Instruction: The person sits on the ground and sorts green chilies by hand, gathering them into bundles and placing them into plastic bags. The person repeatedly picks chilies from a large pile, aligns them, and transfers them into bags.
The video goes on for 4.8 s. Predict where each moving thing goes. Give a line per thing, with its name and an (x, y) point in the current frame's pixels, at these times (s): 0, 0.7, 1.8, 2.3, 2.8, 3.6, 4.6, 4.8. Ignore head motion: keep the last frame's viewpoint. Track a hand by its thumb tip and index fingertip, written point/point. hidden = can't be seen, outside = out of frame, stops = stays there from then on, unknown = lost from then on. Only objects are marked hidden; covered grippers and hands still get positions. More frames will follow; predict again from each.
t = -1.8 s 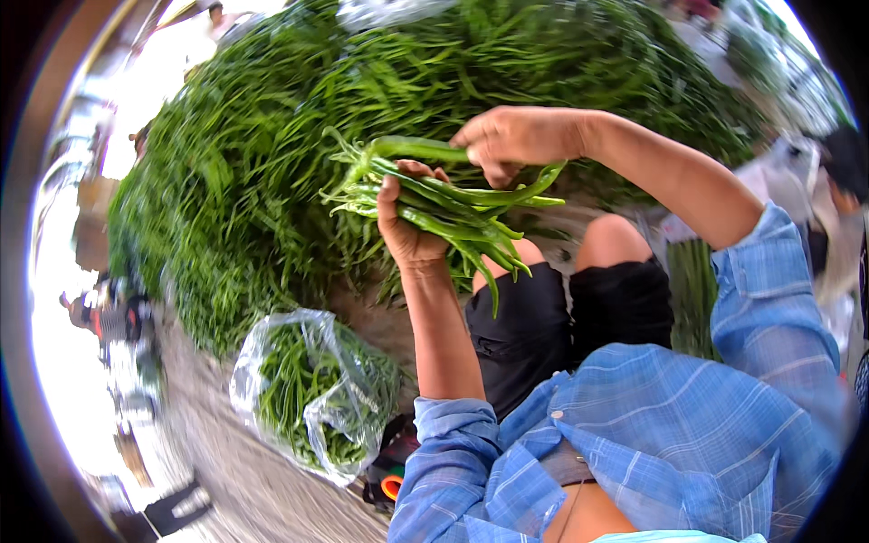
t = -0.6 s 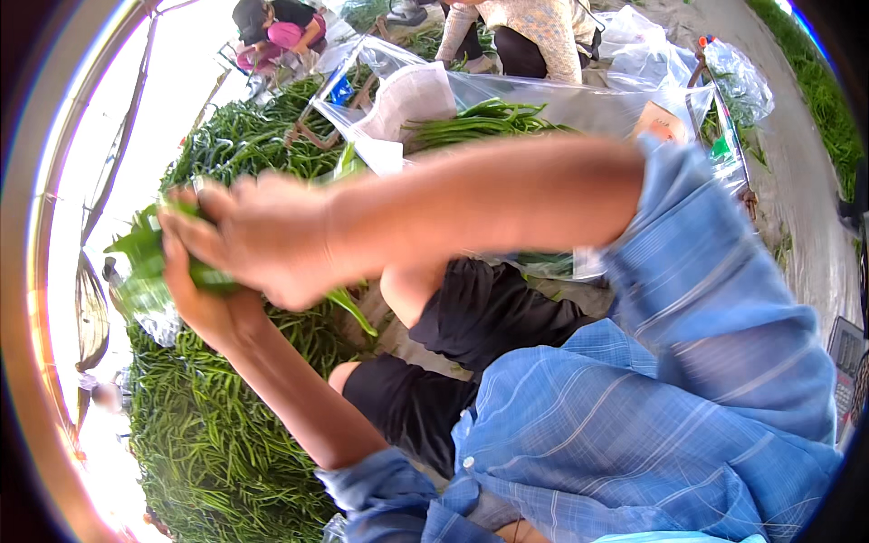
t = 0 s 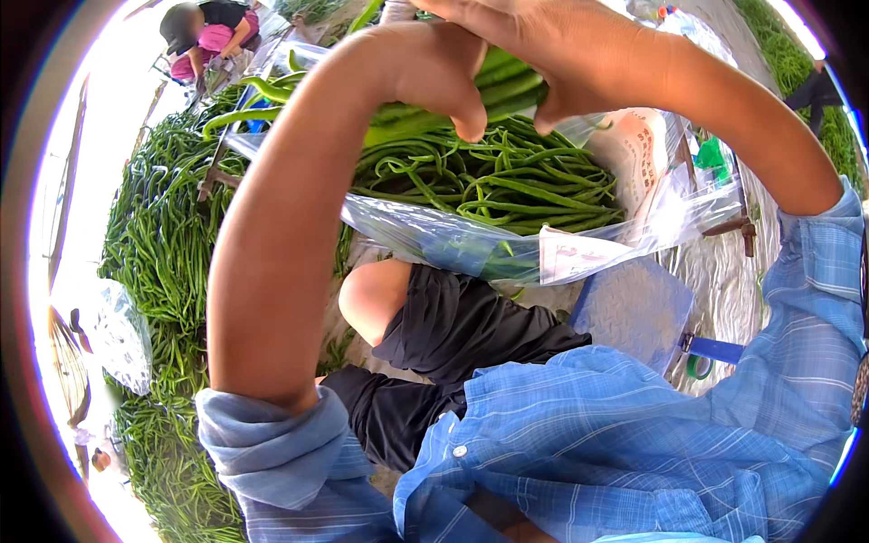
large bundle of green chilies: (434, 98) (370, 59) (353, 46) (311, 41) (345, 49) (289, 54) (282, 59) (284, 67)
small bunch of curved green chilies: hidden hidden (509, 150) (548, 101) (536, 148) (499, 208) (464, 145) (465, 149)
left hand: (461, 126)/(475, 60) (355, 106)/(386, 63) (337, 74)/(415, 25) (310, 73)/(347, 24) (338, 98)/(373, 48) (275, 110)/(323, 49) (280, 98)/(330, 27) (281, 114)/(331, 35)
right hand: (533, 83)/outside (523, 113)/(523, 115) (525, 162)/(518, 151) (500, 112)/(514, 109) (546, 174)/(541, 161) (520, 231)/(501, 228) (443, 146)/(447, 136) (450, 146)/(454, 138)

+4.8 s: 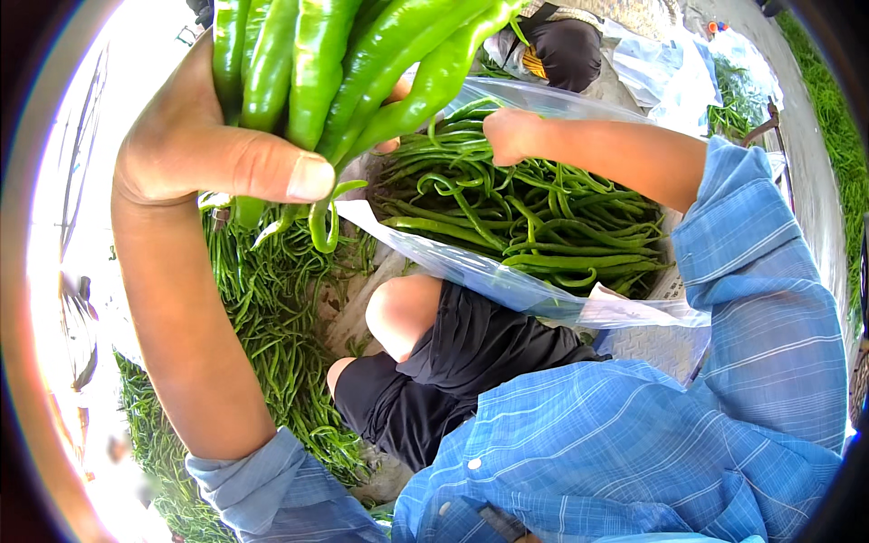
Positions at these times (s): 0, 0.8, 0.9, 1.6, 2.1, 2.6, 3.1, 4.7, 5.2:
large bundle of green chilies: (333, 81) (321, 45) (318, 53) (299, 75) (556, 162) (565, 208) (613, 277) hidden hidden
small bunch of curved green chilies: (523, 160) (552, 90) (550, 95) (575, 100) (674, 93) (601, 95) (590, 128) (410, 428) (430, 456)
left hand: (335, 186)/(401, 29) (293, 212)/(375, 49) (298, 208)/(374, 51) (324, 161)/(392, 32) (519, 204)/(551, 164) (546, 244)/(574, 216) (617, 314)/(602, 291) (346, 405)/(354, 405) (376, 442)/(377, 438)
right hand: (507, 155)/(512, 146) (528, 41)/(485, 72) (522, 49)/(483, 72) (542, 107)/(538, 107) (618, 87)/(624, 91) (653, 139)/(666, 135) (631, 165)/(648, 147) (416, 329)/(341, 304) (570, 286)/(544, 215)

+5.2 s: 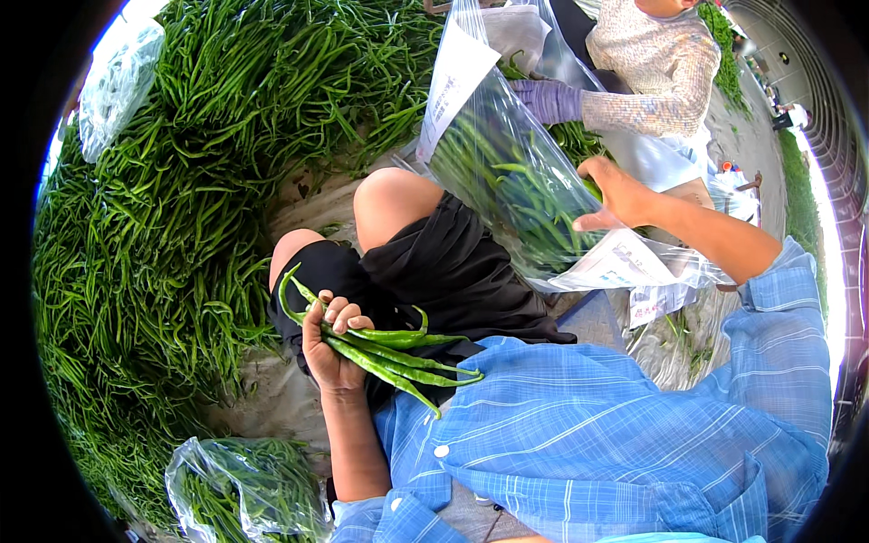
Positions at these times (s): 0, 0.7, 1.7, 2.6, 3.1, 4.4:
small bunch of curved green chilies: (373, 349) (379, 351) (377, 345) (383, 342) (371, 339) (280, 305)
left hand: (316, 305)/(321, 298) (324, 307)/(331, 299) (326, 302)/(333, 293) (330, 294)/(340, 285) (322, 288)/(335, 283) (238, 293)/(231, 269)
right hand: (582, 228)/(581, 168) (576, 232)/(570, 209) (562, 219)/(551, 207) (581, 241)/(574, 224) (571, 235)/(579, 227) (388, 321)/(317, 242)

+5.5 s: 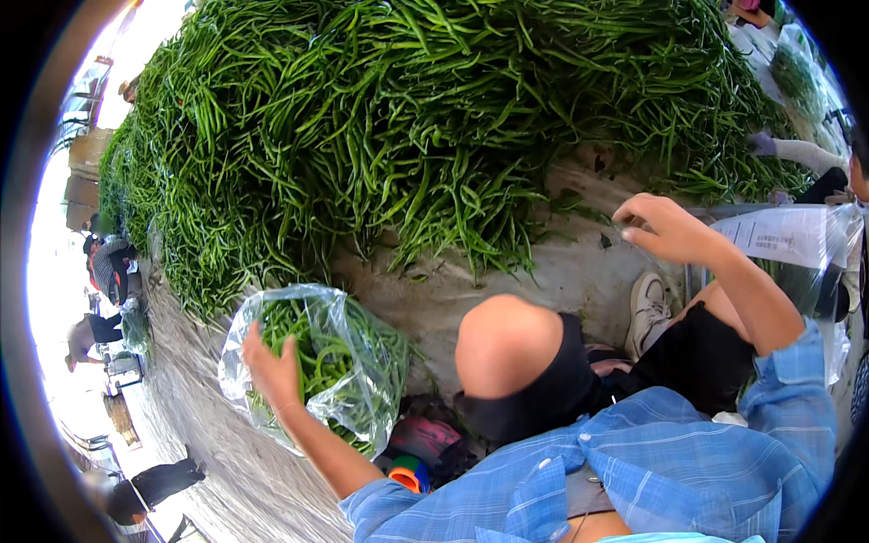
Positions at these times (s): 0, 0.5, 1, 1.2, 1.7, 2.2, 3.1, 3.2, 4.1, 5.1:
bundle of long green chilies: hidden hidden hidden hidden (555, 83) (486, 153) (506, 172) (507, 174) (511, 237) (476, 252)
single long green chili: hidden hidden hidden hidden hidden hidden (512, 150) (518, 159) (389, 237) hidden
left hand: (296, 343)/(264, 322) (489, 208)/(491, 193) (505, 200)/(503, 192) (513, 214)/(509, 207) (523, 212)/(517, 201) (465, 141)/(477, 136) (493, 149)/(483, 142) (493, 151)/(488, 148) (446, 220)/(462, 223) (425, 223)/(451, 227)
right hand: (627, 233)/(622, 219) (531, 154)/(530, 143) (544, 153)/(530, 145) (547, 153)/(539, 139) (541, 88)/(548, 75) (495, 151)/(485, 128) (523, 160)/(510, 147) (527, 167)/(515, 155) (392, 215)/(386, 230) (503, 279)/(491, 243)

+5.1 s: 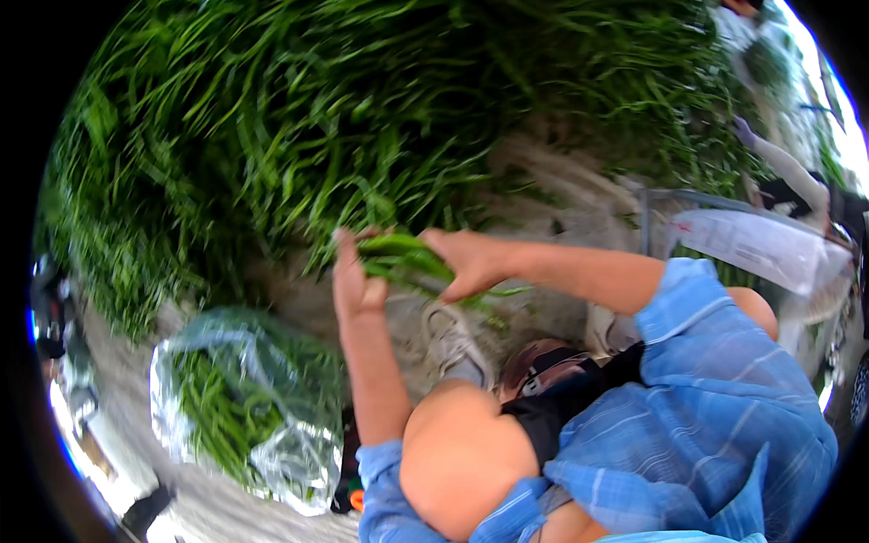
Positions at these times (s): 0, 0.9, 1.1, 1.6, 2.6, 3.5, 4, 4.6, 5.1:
bundle of long green chilies: (407, 262) (420, 298) (420, 291) (429, 295) (463, 281) (420, 287) (413, 299) (408, 298) (383, 267)
handful of long green chilies: hidden hidden hidden hidden hidden hidden (463, 103) (454, 137) (432, 29)
left hand: (339, 228)/(373, 228) (356, 267)/(373, 253) (358, 256)/(372, 255) (397, 255)/(403, 259) (452, 256)/(446, 233) (417, 274)/(399, 256) (387, 284)/(378, 265) (395, 281)/(384, 262) (329, 238)/(334, 228)
right hand: (444, 299)/(425, 249) (444, 279)/(439, 273) (446, 152)/(437, 142) (500, 150)/(489, 135) (525, 258)/(527, 256) (458, 221)/(451, 216) (447, 112)/(436, 94) (461, 150)/(450, 131) outside/(372, 6)

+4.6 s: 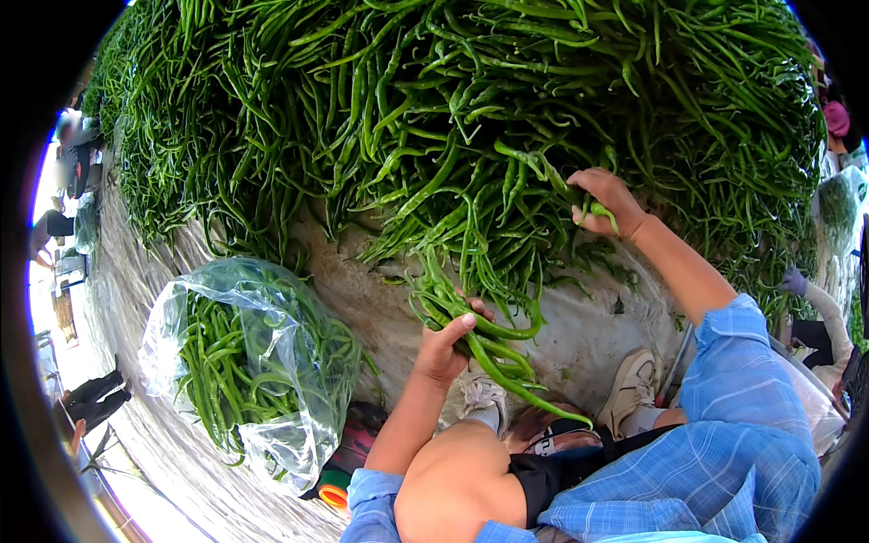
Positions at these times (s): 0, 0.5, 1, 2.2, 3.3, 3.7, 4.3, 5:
bundle of long green chilies: (475, 339) (475, 310) (672, 498) (594, 489) (579, 464) (583, 459) (585, 476) (573, 476)
handful of long green chilies: (573, 194) (655, 112) (758, 460) hidden hidden hidden hidden hidden
left hand: (470, 320)/(461, 292) (432, 260)/(437, 247) (641, 518)/(730, 424) (570, 492)/(586, 423) (545, 482)/(577, 426) (554, 447)/(590, 411) (532, 489)/(581, 436) (528, 443)/(550, 423)
right hand: (575, 210)/(571, 187) (638, 58)/(601, 44) (692, 519)/(709, 430) (580, 499)/(584, 470) (549, 423)/(537, 380) (546, 447)/(574, 357) (625, 487)/(596, 431) (593, 491)/(580, 498)

